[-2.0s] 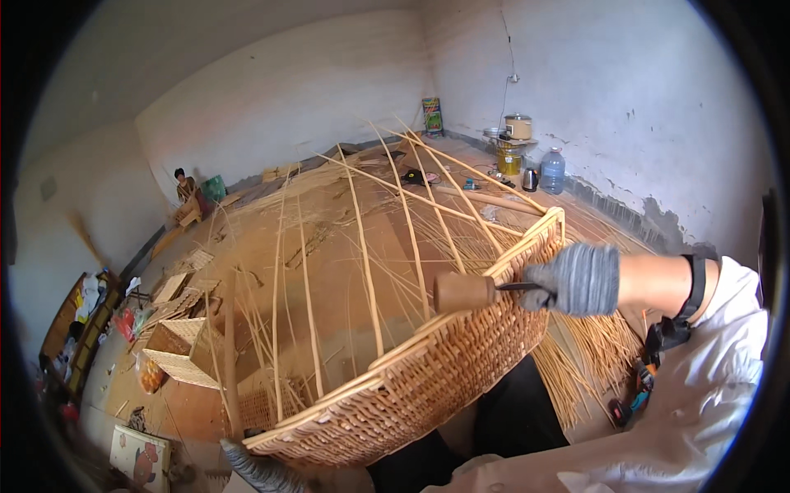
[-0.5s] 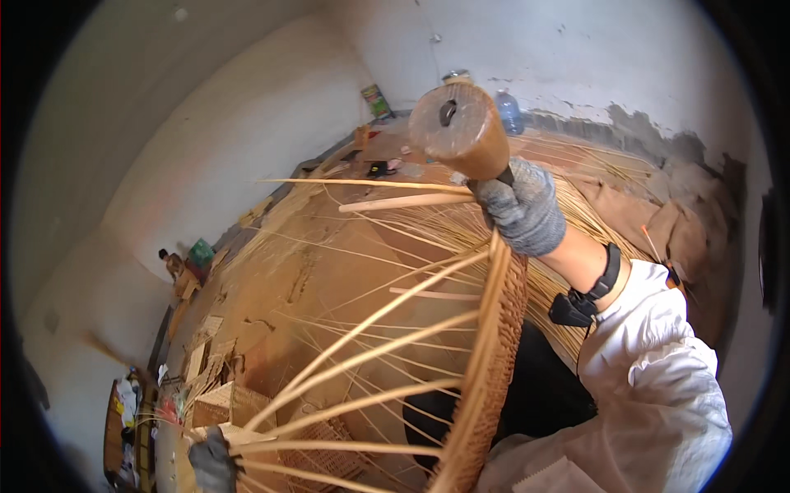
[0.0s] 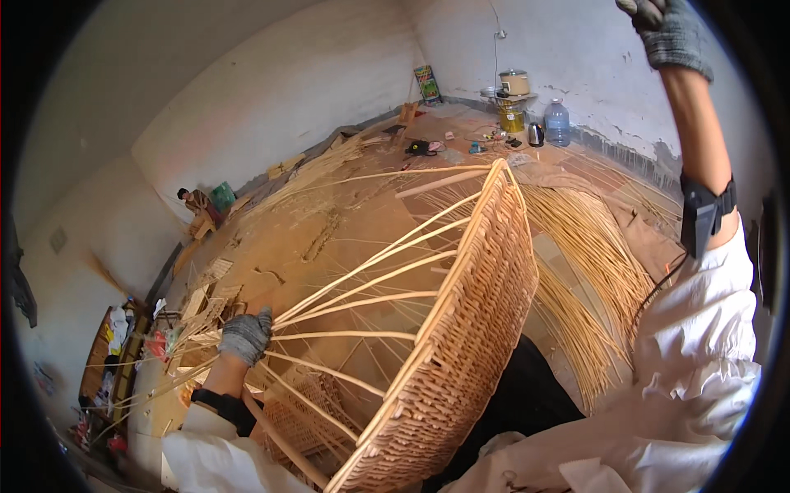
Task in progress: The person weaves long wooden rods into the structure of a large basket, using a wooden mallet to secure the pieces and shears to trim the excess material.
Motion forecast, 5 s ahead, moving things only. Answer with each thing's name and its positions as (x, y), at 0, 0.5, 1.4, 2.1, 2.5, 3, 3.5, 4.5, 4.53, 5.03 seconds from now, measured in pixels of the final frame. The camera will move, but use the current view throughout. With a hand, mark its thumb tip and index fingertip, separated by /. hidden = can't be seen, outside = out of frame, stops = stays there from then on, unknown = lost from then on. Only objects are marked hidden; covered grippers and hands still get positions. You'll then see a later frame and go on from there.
large woven wicker basket: (451, 339) (438, 354) (439, 322) (423, 342) (376, 142) (453, 265) (513, 266) (485, 318) (491, 320) (505, 307)
wooden mallet: (484, 222) (413, 335) (574, 376) hidden hidden hidden hidden hidden hidden hidden
left hand: (268, 312)/(258, 332) (257, 312)/(254, 322) (240, 419)/(233, 392) (443, 445)/(460, 438) (382, 309)/(358, 284) (495, 296)/(487, 284) (446, 320)/(439, 306) (436, 333)/(422, 325) (439, 340)/(426, 331) (445, 338)/(435, 333)
right hand: (635, 15)/(630, 25) (538, 189)/(519, 178) (576, 359)/(580, 356) (439, 183)/(425, 168) (597, 104)/(591, 92) (507, 299)/(511, 293) (587, 294)/(583, 284) (555, 286)/(555, 284) (558, 292)/(556, 289) (568, 269)/(570, 264)

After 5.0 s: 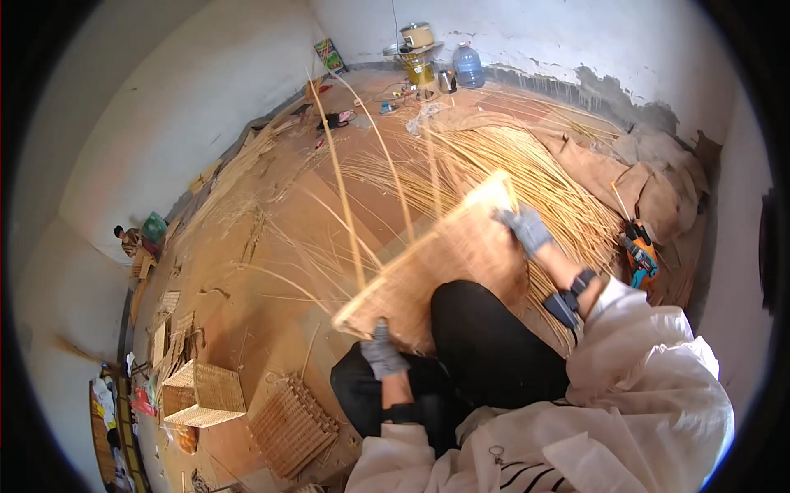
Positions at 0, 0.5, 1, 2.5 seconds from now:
large woven wicker basket: (434, 269) (299, 272) (415, 294) (456, 367)
left hand: (380, 318)/(371, 313) (248, 374)/(240, 360) (321, 347)/(324, 345) (364, 435)/(371, 415)
right hand: (494, 212)/(498, 204) (431, 200)/(427, 174) (522, 163)/(510, 186) (549, 286)/(548, 293)

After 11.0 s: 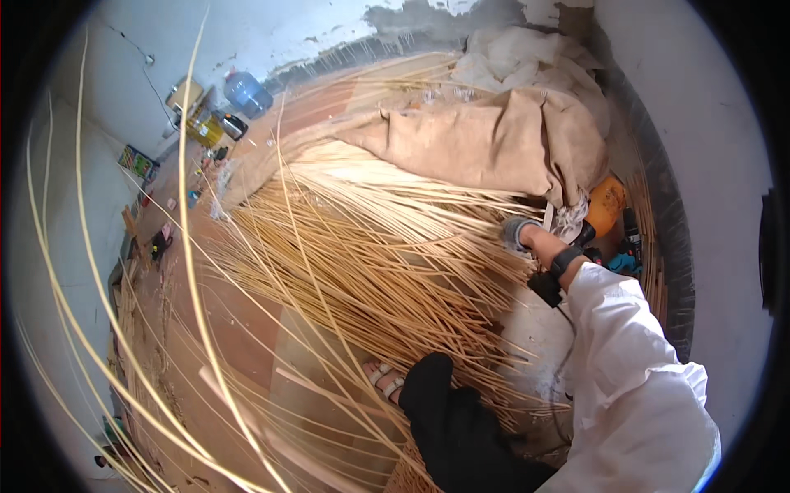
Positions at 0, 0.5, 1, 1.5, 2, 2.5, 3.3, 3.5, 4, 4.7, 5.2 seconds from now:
large woven wicker basket: hidden hidden (417, 489) outside outside outside outside stops
bunch of long thin rods: hidden (442, 205) (507, 237) (676, 91) hidden (496, 328) outside hidden outside outside outside
purple-handled shears: hidden hidden (584, 394) (584, 394) (584, 394) (584, 394) (584, 394) (584, 394) (568, 394) outside outside
right hand: (505, 240)/(506, 240) (504, 231)/(507, 228) (589, 281)/(592, 280) (737, 319)/(726, 343) unknown

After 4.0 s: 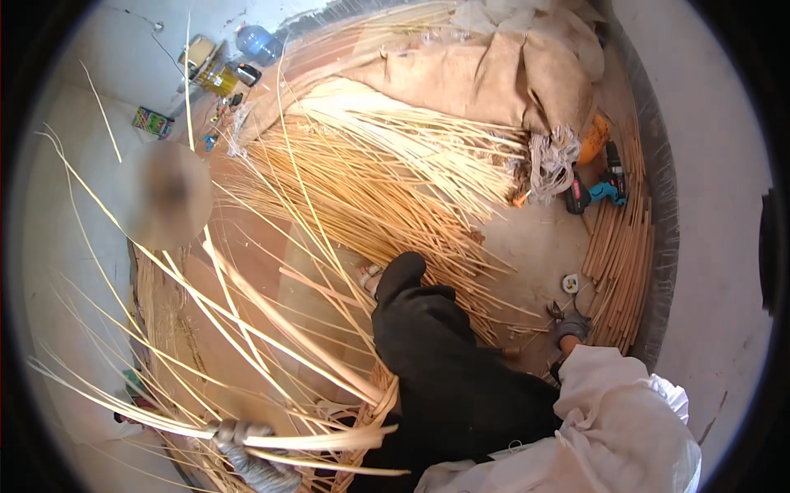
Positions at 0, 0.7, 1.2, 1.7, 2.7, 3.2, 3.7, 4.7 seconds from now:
large woven wicker basket: (364, 425) (364, 425) (364, 425) (364, 425) (364, 425) (364, 425) (364, 425) (356, 445)
bunch of long thin rods: (210, 434) (254, 412) (250, 414) (254, 414) (261, 417) (266, 415) (246, 426) (424, 463)
purple-handled shears: (555, 320) (478, 375) (450, 409) (458, 387) (477, 393) (475, 391) hidden hidden
left hand: (219, 428)/(221, 421) (276, 392)/(281, 387) (282, 402)/(280, 394) (282, 399)/(281, 391) (282, 396)/(289, 388) (284, 395)/(290, 387) (308, 402)/(307, 393) outside
right hand: (558, 321)/(569, 320) (492, 381)/(494, 339) (476, 412)/(466, 367) (476, 386)/(485, 364) (494, 387)/(499, 353) (485, 389)/(491, 357) (537, 277)/(539, 264) (359, 454)/(349, 448)

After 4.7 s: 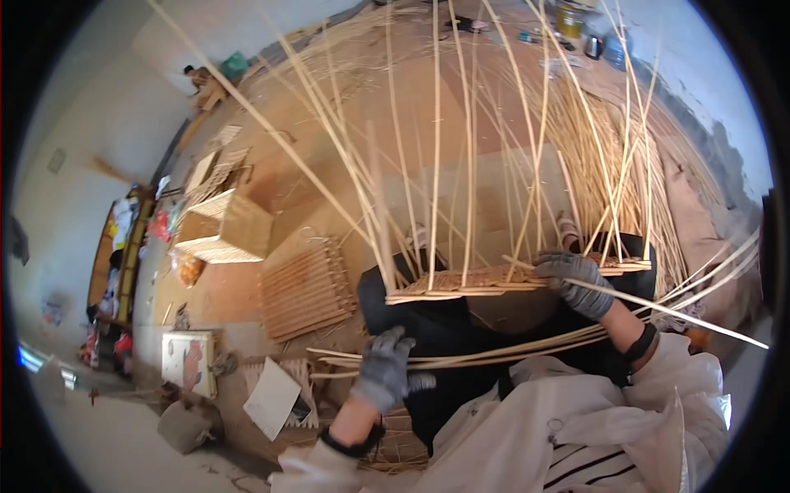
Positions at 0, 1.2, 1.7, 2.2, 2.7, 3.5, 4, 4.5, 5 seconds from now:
large woven wicker basket: (494, 281) (510, 282) (514, 287) (501, 290) (501, 290) (494, 282) (519, 284) (527, 280) (499, 282)
bunch of long thin rods: (525, 349) (525, 375) stops
single long thin rod: (642, 303) (697, 221) (635, 333) (595, 275) (537, 363) (522, 207) (658, 255) (657, 229) (652, 179)
left hand: (436, 371)/(421, 335) (512, 209)/(495, 215) (461, 187)/(446, 179) (485, 335)/(494, 345) (492, 331)/(509, 341) (489, 327)/(462, 304) (501, 309)/(502, 283) (497, 273)/(501, 265) (490, 303)/(503, 279)
right hand: (550, 282)/(543, 271) (592, 281)/(576, 287) (537, 339)/(529, 327) (501, 320)/(487, 309) (517, 375)/(515, 366) (537, 219)/(533, 248) (597, 265)/(590, 273) (583, 262)/(578, 265) (582, 236)/(563, 234)

